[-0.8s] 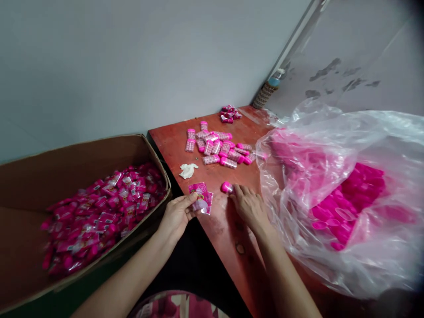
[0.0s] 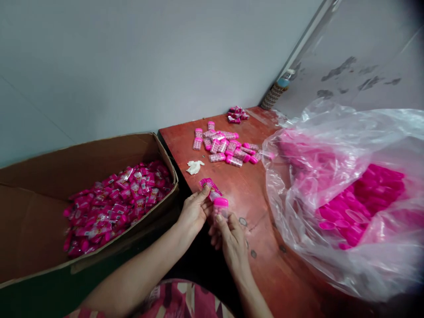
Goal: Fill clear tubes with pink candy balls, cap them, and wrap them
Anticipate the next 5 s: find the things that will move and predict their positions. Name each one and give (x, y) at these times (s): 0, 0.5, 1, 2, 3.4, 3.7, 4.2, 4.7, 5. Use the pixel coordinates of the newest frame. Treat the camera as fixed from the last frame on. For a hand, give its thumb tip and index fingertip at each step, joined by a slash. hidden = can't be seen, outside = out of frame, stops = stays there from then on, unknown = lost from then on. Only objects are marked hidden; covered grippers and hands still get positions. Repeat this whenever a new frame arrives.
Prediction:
pink-capped candy tube: (268, 155) (268, 155) (268, 155) (268, 155) (268, 155) (268, 155) (268, 153) (251, 192) (249, 193)
left hand: (210, 187)/(210, 190) (213, 189)/(212, 192) (224, 200)/(222, 207) (219, 203)/(218, 211) (218, 195)/(219, 198) (219, 192)/(217, 199) (220, 186)/(218, 194) (215, 192)/(214, 197) (211, 195)/(210, 199)
right hand: (219, 213)/(218, 222) (218, 214)/(216, 222) (218, 216)/(216, 222) (223, 216)/(219, 214) (224, 189)/(225, 185) (254, 163)/(251, 165) (270, 159)/(263, 153) (267, 189)/(260, 182) (250, 190)/(255, 198)

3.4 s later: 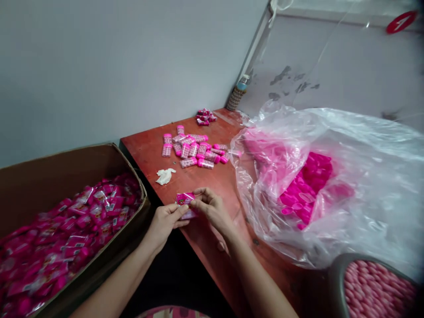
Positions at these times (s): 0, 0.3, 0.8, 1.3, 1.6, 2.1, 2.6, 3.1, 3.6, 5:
pink printed wrapper sleeve: (186, 204) (186, 202) (187, 196) (183, 203) (180, 207) (194, 215) (193, 220) (189, 207) (194, 209) (197, 208)
pink-capped candy tube: (236, 154) (236, 154) (236, 153) (223, 194) (222, 195) (207, 206) (211, 208) (209, 230) (202, 228) (199, 226)
left hand: (189, 205)/(191, 208) (190, 202)/(189, 210) (190, 196)/(190, 204) (185, 203)/(185, 209) (182, 207)/(182, 211) (197, 216)/(200, 221) (197, 215)/(194, 222) (186, 205)/(187, 206) (194, 206)/(193, 210) (203, 220)/(201, 232)
right hand: (194, 198)/(195, 193) (224, 165)/(222, 166) (238, 158)/(231, 153) (236, 188)/(231, 182) (222, 193)/(228, 198) (200, 211)/(202, 204) (205, 209)/(206, 211) (211, 230)/(210, 227) (205, 229)/(206, 228) (202, 230)/(202, 233)

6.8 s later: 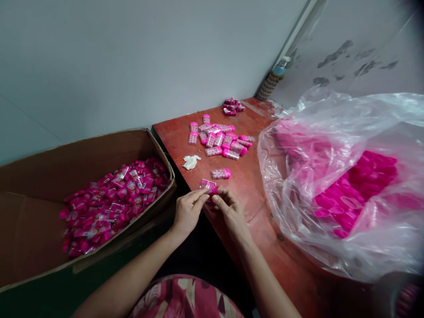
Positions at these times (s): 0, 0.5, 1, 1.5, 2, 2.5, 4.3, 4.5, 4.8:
pink-capped candy tube: (221, 174) (221, 174) (236, 172) (217, 203) (219, 204) (222, 202) (218, 238) (227, 231) (242, 222)
pink printed wrapper sleeve: (209, 187) (207, 196) (199, 189) (203, 183) (214, 186) (211, 197) (217, 202) (215, 202) (211, 196)
left hand: (207, 196)/(212, 189) (207, 195)/(209, 201) (199, 186)/(197, 190) (201, 181)/(201, 183) (213, 182)/(213, 187) (220, 189)/(221, 193) (215, 201)/(216, 206) (215, 199)/(214, 202) (212, 193)/(211, 196)
right hand: (215, 197)/(216, 192) (215, 182)/(216, 189) (238, 176)/(237, 175) (215, 208)/(213, 215) (217, 207)/(213, 216) (221, 209)/(219, 214) (221, 222)/(216, 221) unknown

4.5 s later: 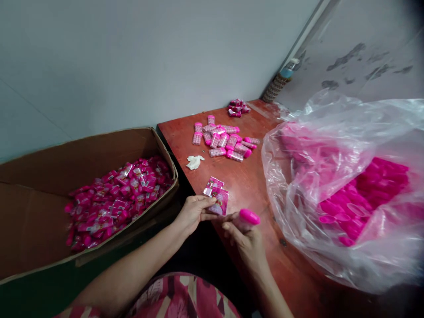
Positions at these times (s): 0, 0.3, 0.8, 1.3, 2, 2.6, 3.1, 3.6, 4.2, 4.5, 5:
pink-capped candy tube: (230, 233) (245, 224) (236, 226) (235, 222) (237, 219) (221, 205) hidden hidden hidden hidden hidden
pink printed wrapper sleeve: (218, 202) (214, 197) (230, 198) (235, 201) (234, 203) (218, 201) hidden hidden hidden hidden hidden
pink-capped candy tube: (235, 155) (235, 155) (235, 155) (235, 155) (235, 155) (235, 155) (235, 155) (235, 155) (235, 155) (231, 159) (225, 204)
left hand: (218, 199)/(217, 203) (215, 194)/(214, 197) (230, 199)/(226, 204) (238, 205)/(234, 207) (241, 216)/(236, 229) (228, 217)/(229, 223) (215, 193)/(213, 180) (217, 193)/(222, 185) (216, 191)/(215, 197) (209, 186)/(208, 190) (208, 181)/(209, 183)

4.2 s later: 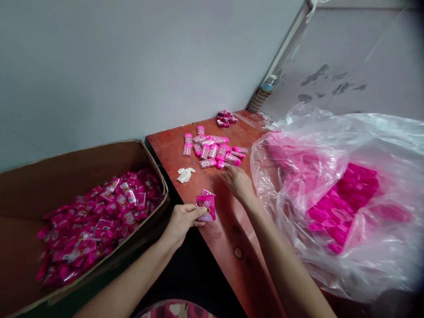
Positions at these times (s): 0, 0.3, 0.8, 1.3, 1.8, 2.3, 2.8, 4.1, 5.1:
pink printed wrapper sleeve: (206, 208) (199, 203) (200, 198) (212, 203) (216, 206) (210, 205) (154, 191) hidden hidden
pink-capped candy tube: (223, 165) (222, 170) (217, 221) (218, 222) (218, 221) (210, 220) (154, 191) hidden hidden
pink printed wrapper sleeve: hidden hidden hidden hidden hidden hidden (206, 204) (205, 209) (185, 192)
pink-capped candy tube: (208, 163) (208, 163) (208, 163) (208, 163) (208, 163) (208, 163) (208, 163) (208, 163) (221, 196)
left hand: (207, 208)/(207, 214) (200, 202)/(200, 206) (199, 196)/(200, 199) (216, 206)/(215, 215) (223, 217)/(222, 226) (214, 215)/(213, 222) (172, 203)/(182, 198) (205, 206)/(206, 209) (184, 187)/(183, 189)
right hand: (223, 174)/(222, 170) (223, 173)/(225, 170) (214, 224)/(213, 231) (215, 227)/(211, 234) (215, 226)/(213, 232) (217, 234)/(217, 227) (216, 219)/(218, 218) (209, 202)/(210, 196) (217, 193)/(214, 200)

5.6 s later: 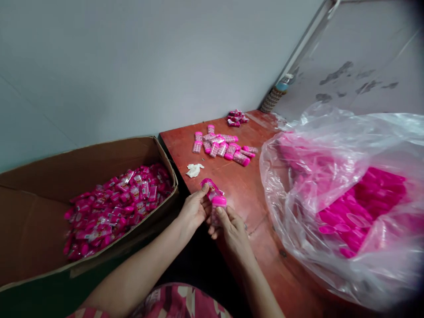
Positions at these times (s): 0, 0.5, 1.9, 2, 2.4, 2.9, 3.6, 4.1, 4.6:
pink printed wrapper sleeve: hidden hidden (215, 197) (215, 197) (217, 197) (218, 199) (204, 191) (198, 187) (202, 189)
pink-capped candy tube: hidden hidden hidden hidden hidden hidden (239, 155) (238, 176) (219, 203)
left hand: (208, 185)/(209, 189) (219, 189)/(218, 199) (211, 198)/(209, 186) (215, 199)/(215, 188) (214, 196)/(217, 191) (215, 195)/(217, 200) (206, 188)/(204, 194) (199, 183)/(198, 186) (201, 184)/(201, 185)
right hand: (218, 207)/(214, 213) (220, 208)/(215, 213) (230, 205)/(229, 209) (230, 205)/(229, 210) (227, 198)/(229, 196) (224, 191)/(230, 189) (239, 162)/(233, 161) (237, 173)/(242, 179) (219, 207)/(221, 211)

